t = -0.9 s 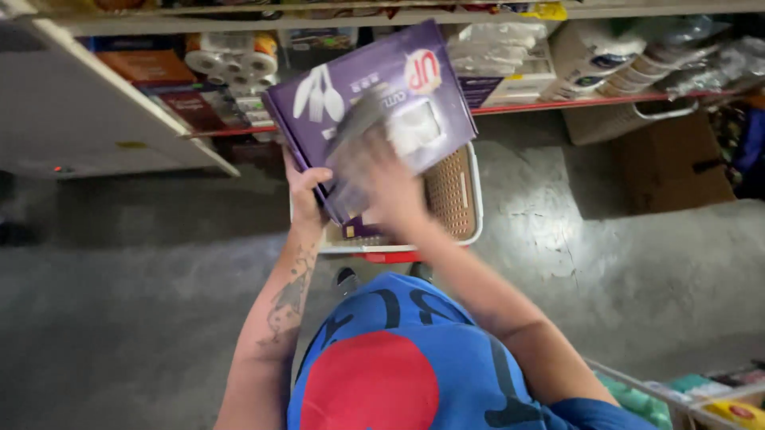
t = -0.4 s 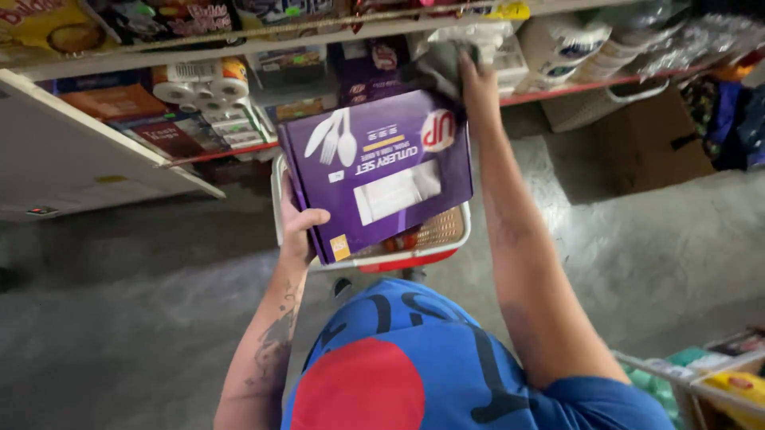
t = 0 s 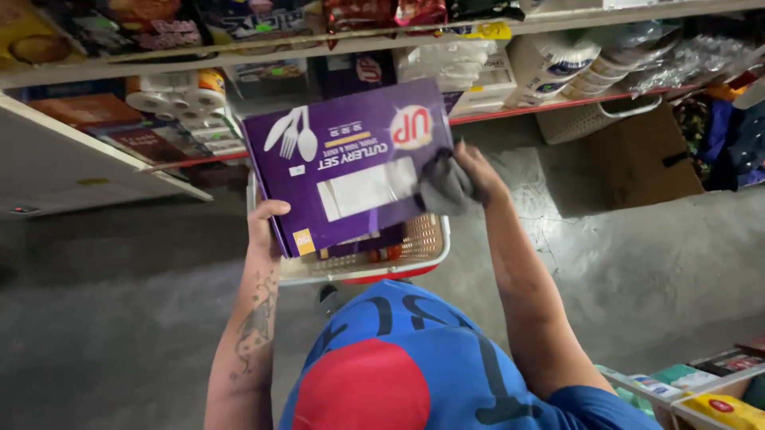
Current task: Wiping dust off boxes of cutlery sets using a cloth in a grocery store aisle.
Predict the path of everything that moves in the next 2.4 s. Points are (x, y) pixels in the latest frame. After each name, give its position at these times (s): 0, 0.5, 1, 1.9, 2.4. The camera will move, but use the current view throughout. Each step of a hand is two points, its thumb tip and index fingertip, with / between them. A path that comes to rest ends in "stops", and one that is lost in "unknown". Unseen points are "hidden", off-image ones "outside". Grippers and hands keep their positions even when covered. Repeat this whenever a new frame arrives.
purple cutlery set box: (350, 167) (393, 145) (357, 137) (339, 182) (348, 188)
dark gray cloth: (447, 184) (441, 196) (379, 217) (381, 142) (377, 133)
left hand: (282, 211)/(278, 173) (363, 167)/(345, 133) (354, 127)/(345, 131) (324, 171)/(308, 171) (333, 176)/(318, 177)
right hand: (452, 147)/(443, 151) (425, 153)/(455, 119) (354, 171)/(376, 127) (364, 158)/(371, 146) (373, 131)/(377, 126)

